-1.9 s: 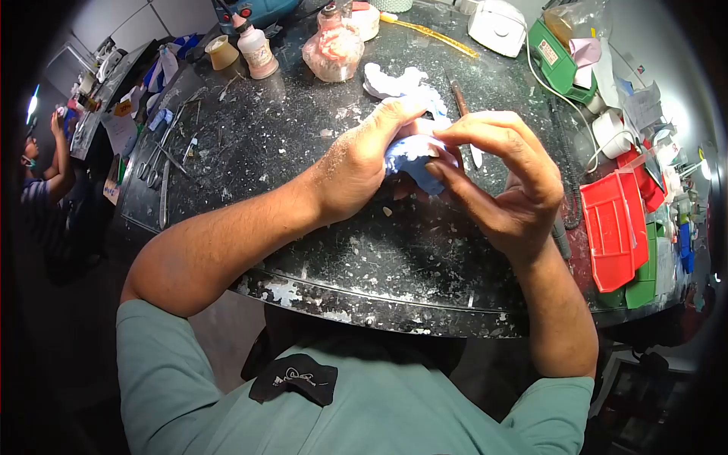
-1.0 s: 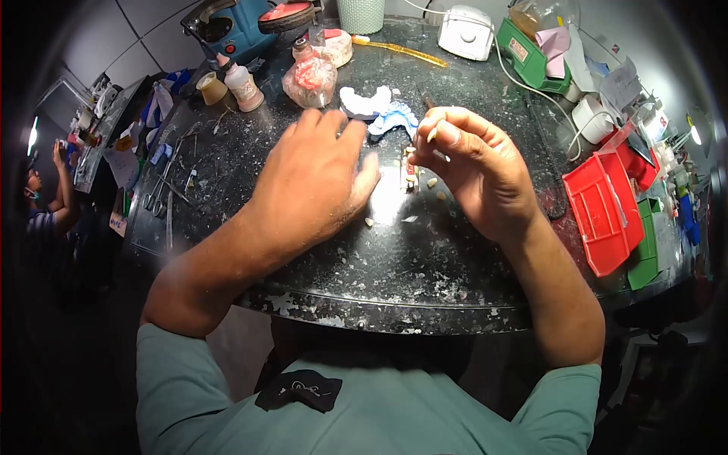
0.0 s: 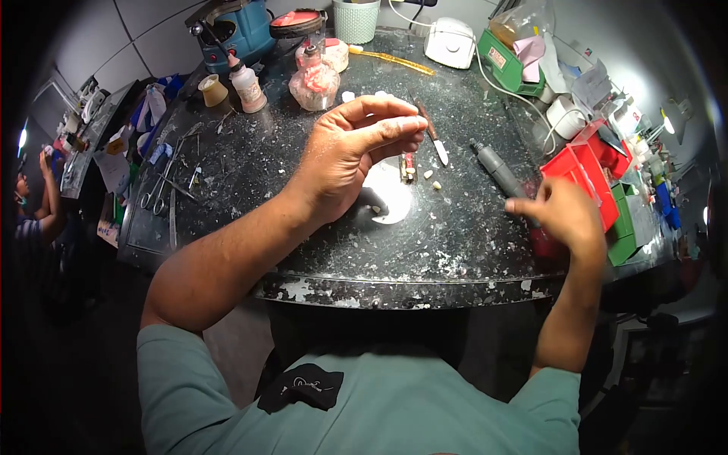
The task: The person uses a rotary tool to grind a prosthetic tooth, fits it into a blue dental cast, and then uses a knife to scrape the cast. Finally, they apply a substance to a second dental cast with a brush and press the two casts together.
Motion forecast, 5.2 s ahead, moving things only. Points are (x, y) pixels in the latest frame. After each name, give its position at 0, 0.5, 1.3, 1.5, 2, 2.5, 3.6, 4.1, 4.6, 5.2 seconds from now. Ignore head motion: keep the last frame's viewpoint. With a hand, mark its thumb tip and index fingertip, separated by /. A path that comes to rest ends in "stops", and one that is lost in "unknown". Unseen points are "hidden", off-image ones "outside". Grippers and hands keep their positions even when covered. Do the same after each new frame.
small prosthetic tooth: (427, 123) (438, 139) (428, 131) (424, 133) stops
gray rotary tool: (504, 177) (566, 167) (510, 213) stops
left hand: (403, 121)/(413, 110) (405, 130)/(415, 115) (412, 133)/(414, 128) (411, 135)/(414, 125) (413, 142)/(410, 128) (415, 140)/(408, 129) (413, 141)/(416, 130) (414, 141)/(411, 131) (414, 138)/(417, 129) (414, 136)/(418, 128)
right hand: (513, 205)/(548, 209) (546, 156)/(527, 145) (454, 181)/(482, 142) (451, 178)/(478, 141) (453, 180)/(476, 141) (450, 181)/(474, 143) (455, 182)/(479, 146) (460, 177)/(480, 142) (453, 178)/(477, 144) (454, 175)/(477, 145)

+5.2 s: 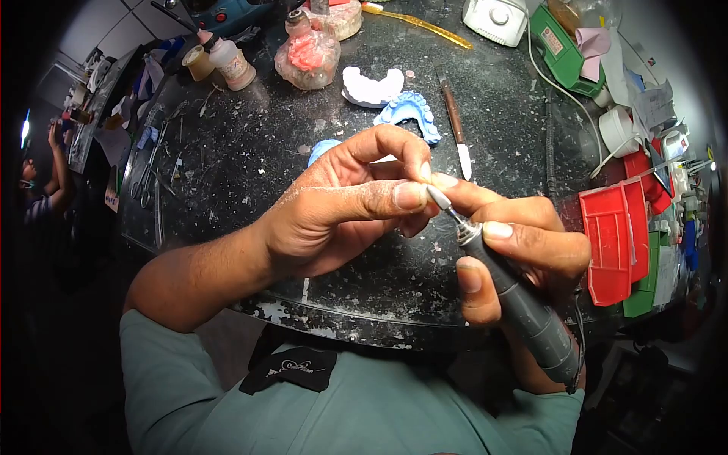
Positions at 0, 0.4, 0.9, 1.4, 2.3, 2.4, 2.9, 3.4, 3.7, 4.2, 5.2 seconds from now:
small prosthetic tooth: (428, 187) (433, 185) (429, 156) (431, 158) (433, 153) (434, 153) (443, 172) (441, 175) (448, 186) (440, 191) (430, 163)
gray rotary tool: (522, 306) (531, 305) (535, 277) (525, 281) (544, 261) (545, 259) (528, 260) (525, 274) (522, 277) (530, 293) (551, 299)
left hand: (408, 187)/(421, 169) (411, 190)/(416, 167) (407, 159)/(411, 144) (408, 168)/(410, 145) (407, 162)/(421, 145) (408, 157)/(424, 143) (411, 173)/(430, 158) (412, 172)/(426, 155) (418, 196)/(431, 164) (413, 189)/(431, 164) (401, 164)/(420, 149)
right hand: (457, 264)/(505, 230) (461, 259)/(519, 218) (464, 219)/(510, 184) (444, 227)/(502, 195) (472, 202)/(523, 158) (473, 193)/(510, 146) (456, 182)/(484, 135) (447, 194)/(487, 161) (452, 193)/(500, 179) (453, 213)/(507, 202) (499, 272)/(490, 180)

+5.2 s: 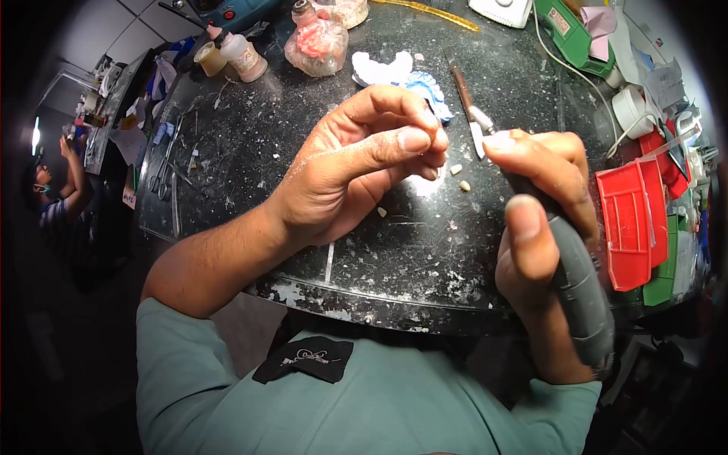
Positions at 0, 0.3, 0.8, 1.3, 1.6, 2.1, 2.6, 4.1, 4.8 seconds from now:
small prosthetic tooth: (436, 130) (438, 132) (432, 134) (434, 136) (432, 135) (430, 134) (428, 129) (476, 45) (478, 96)
gray rotary tool: (568, 262) (555, 250) (546, 258) (544, 256) (545, 257) (541, 259) (537, 260) hidden hidden
wax-covered glass spirit lamp: (316, 47) (316, 47) (316, 47) (316, 47) (316, 47) (316, 47) (316, 47) (316, 47) (311, 32)
left hand: (407, 131)/(426, 117) (409, 139)/(427, 126) (416, 148)/(414, 87) (413, 144)/(407, 86) (412, 144)/(408, 92) (416, 143)/(410, 99) (414, 140)/(405, 97) (394, 78)/(407, 80) (333, 55)/(286, 25)
right hand: (510, 233)/(495, 140) (494, 199)/(522, 149) (474, 203)/(506, 160) (468, 203)/(504, 158) (469, 204)/(506, 155) (467, 201)/(503, 158) (455, 203)/(497, 158) (489, 62)/(482, 40) (489, 106)/(490, 88)

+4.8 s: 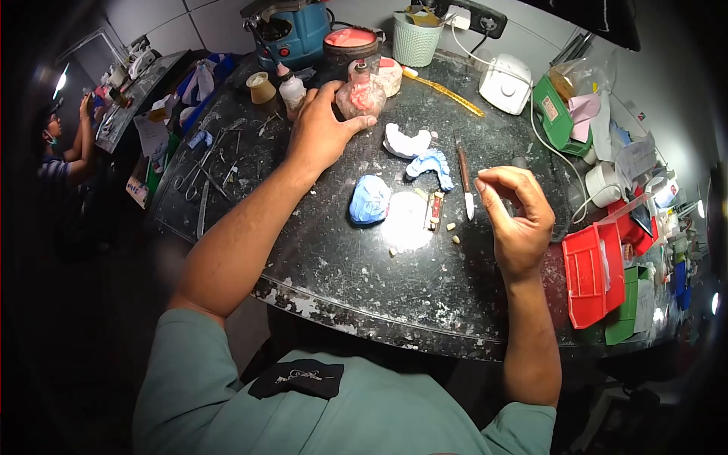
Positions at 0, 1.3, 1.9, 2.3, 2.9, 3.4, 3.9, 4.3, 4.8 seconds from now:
blue full dental cast: (370, 200) (426, 200) (424, 214) (426, 219) (424, 221) stops
small prosthetic tooth: (478, 176) (454, 200) (438, 207) (441, 206) (439, 208) (441, 205) (440, 206) (437, 210) (437, 211)
left hand: (372, 121)/(339, 83) (404, 182)/(457, 193) (409, 199)/(452, 202) (411, 201)/(459, 215) (409, 198)/(454, 214) (409, 199)/(454, 215) (407, 203)/(454, 217) stops
right hand: (484, 184)/(486, 172) (459, 209)/(466, 197) (448, 217)/(452, 202) (447, 216)/(447, 198) (448, 216)/(445, 198) (450, 213)/(454, 199) (451, 216)/(452, 200) (451, 219)/(452, 203) (448, 229)/(454, 205)

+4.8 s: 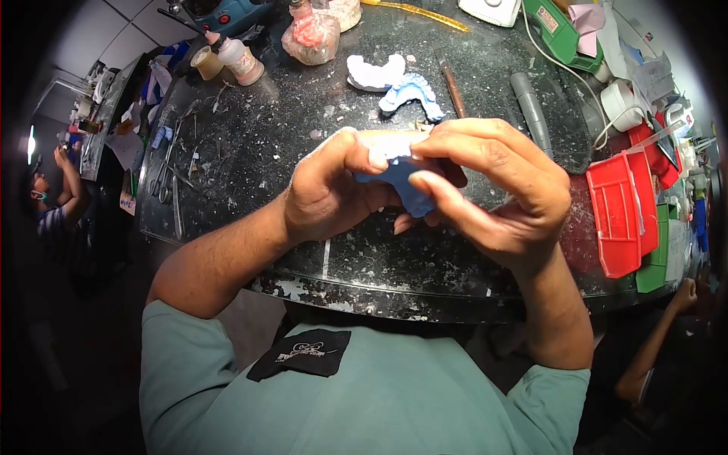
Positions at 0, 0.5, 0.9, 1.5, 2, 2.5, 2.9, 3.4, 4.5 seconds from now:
blue full dental cast: (398, 172) (402, 178) (403, 179) (401, 176) (393, 119) (422, 118) (281, 48) (299, 57) (379, 61)
blue horseshoe-shaped dental cast: (412, 89) (412, 89) (412, 89) (412, 89) (412, 89) (412, 89) (412, 89) (420, 42) (483, 50)
left hand: (365, 150)/(441, 157) (344, 128)/(441, 156) (365, 128)/(434, 152) (351, 124)/(444, 155) (356, 110)/(416, 88) (383, 118)/(423, 87) (239, 48)/(290, 16) (249, 55)/(307, 16) (344, 70)/(375, 37)
right hand: (434, 175)/(432, 141) (439, 167)/(428, 145) (435, 167)/(430, 150) (438, 172)/(428, 146) (395, 191)/(414, 137) (421, 166)/(432, 131) (480, 102)/(483, 90) (439, 36)/(445, 35) (545, 68)/(482, 36)

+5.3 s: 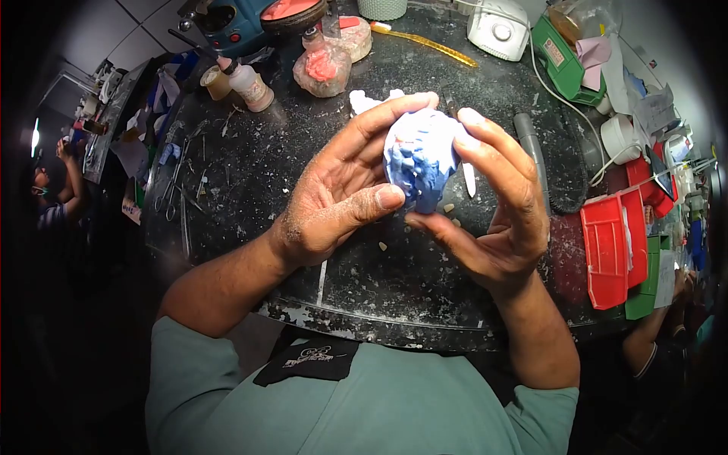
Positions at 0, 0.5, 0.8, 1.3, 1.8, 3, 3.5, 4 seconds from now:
blue full dental cast: (409, 163) (404, 161) (396, 165) stops
blue horseshoe-shaped dental cast: (432, 154) (425, 152) (417, 154) (415, 156) stops
left hand: (403, 194)/(413, 93) (377, 158)/(414, 99) (353, 122)/(409, 99) (369, 131)/(408, 102) (364, 136)/(408, 107) (369, 134)/(410, 103) (368, 138)/(410, 103) (361, 139)/(406, 106)
right hand: (418, 214)/(467, 137) (417, 200)/(448, 144) (412, 199)/(432, 163) (410, 202)/(430, 164) (410, 203)/(427, 158) stops

